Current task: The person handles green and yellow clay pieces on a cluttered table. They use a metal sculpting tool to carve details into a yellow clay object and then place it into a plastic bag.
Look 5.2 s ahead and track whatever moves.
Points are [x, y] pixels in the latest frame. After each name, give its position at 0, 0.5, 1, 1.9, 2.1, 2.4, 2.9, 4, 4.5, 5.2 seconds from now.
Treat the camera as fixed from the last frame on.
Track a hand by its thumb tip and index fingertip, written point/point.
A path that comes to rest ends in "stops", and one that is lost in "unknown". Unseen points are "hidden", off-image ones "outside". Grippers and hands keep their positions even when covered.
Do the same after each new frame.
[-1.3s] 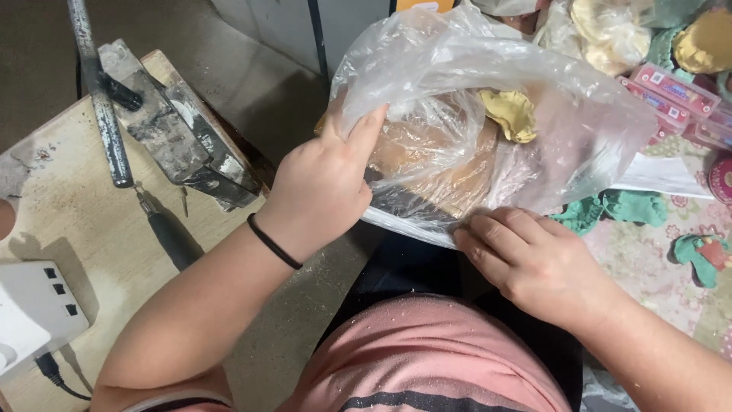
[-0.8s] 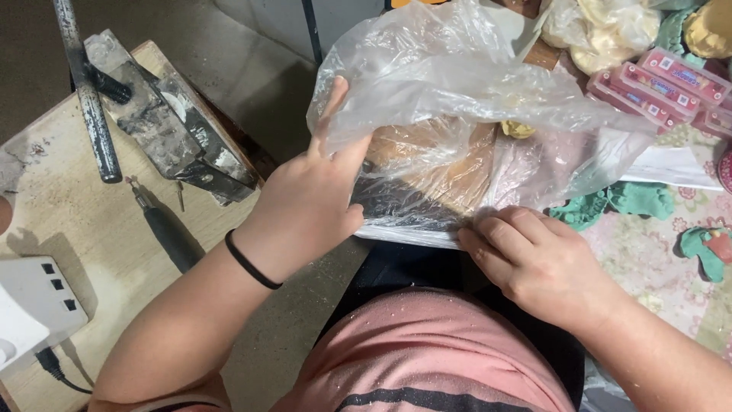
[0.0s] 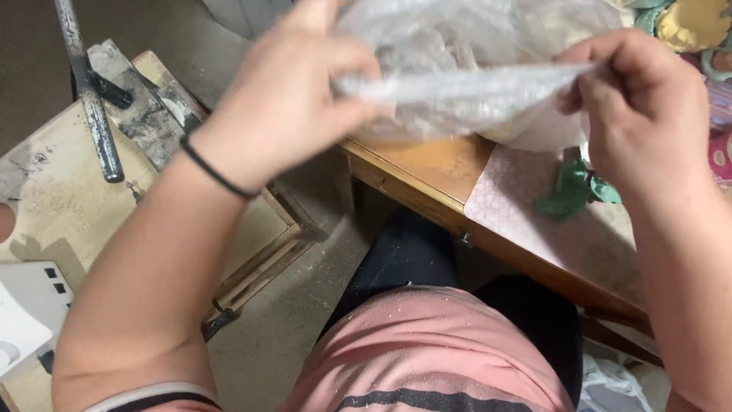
clear plastic bag: [475, 74] [476, 52] [483, 85] [432, 127] [413, 112] [380, 100] [400, 123] [485, 124] [479, 105] [499, 105]
yellow clay dental mold: hidden hidden hidden [529, 94] [594, 75] [519, 120] hidden hidden [535, 141] [535, 141]
right hand: [588, 75]/[570, 67] [617, 17]/[591, 52] [628, 46]/[534, 76] [510, 131]/[510, 72] [561, 93]/[595, 13] [516, 139]/[516, 105] [500, 156]/[545, 70] [470, 250]/[458, 150] [488, 205]/[521, 182] [517, 145]/[585, 45]

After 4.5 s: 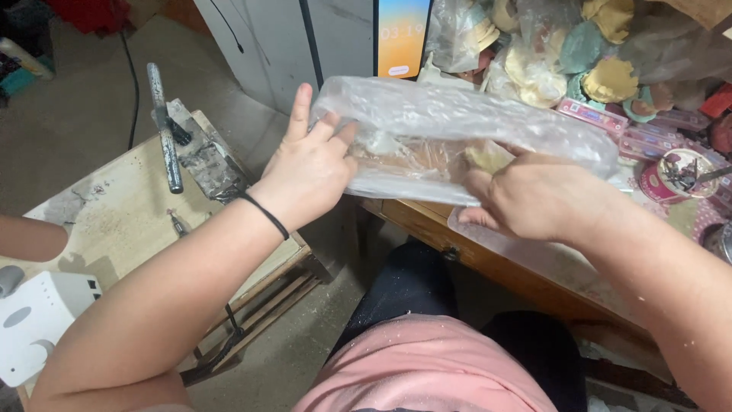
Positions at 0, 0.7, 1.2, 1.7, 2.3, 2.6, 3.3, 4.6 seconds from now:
clear plastic bag: [452, 137] [463, 135] [406, 79] [448, 138] [453, 136] [460, 132] [448, 121] [424, 134]
yellow clay dental mold: [486, 158] [486, 158] [485, 155] [503, 205] [439, 146] [439, 146] [439, 146] hidden
white paper slip: [601, 170] [601, 170] [601, 170] [601, 170] [601, 170] [592, 171] [549, 134] [428, 144]
left hand: [351, 174]/[347, 157] [344, 177]/[357, 181] [327, 149]/[330, 166] [348, 179]/[360, 180] [371, 173]/[382, 179] [381, 166]/[393, 174] [374, 195]/[380, 201] [387, 157]/[387, 129]
right hand: [464, 211]/[490, 196] [477, 160]/[517, 94] [499, 200]/[493, 158] [538, 220]/[522, 206] [584, 175]/[571, 149] [608, 198]/[599, 179] [589, 179]/[569, 143] [513, 114]/[502, 66]

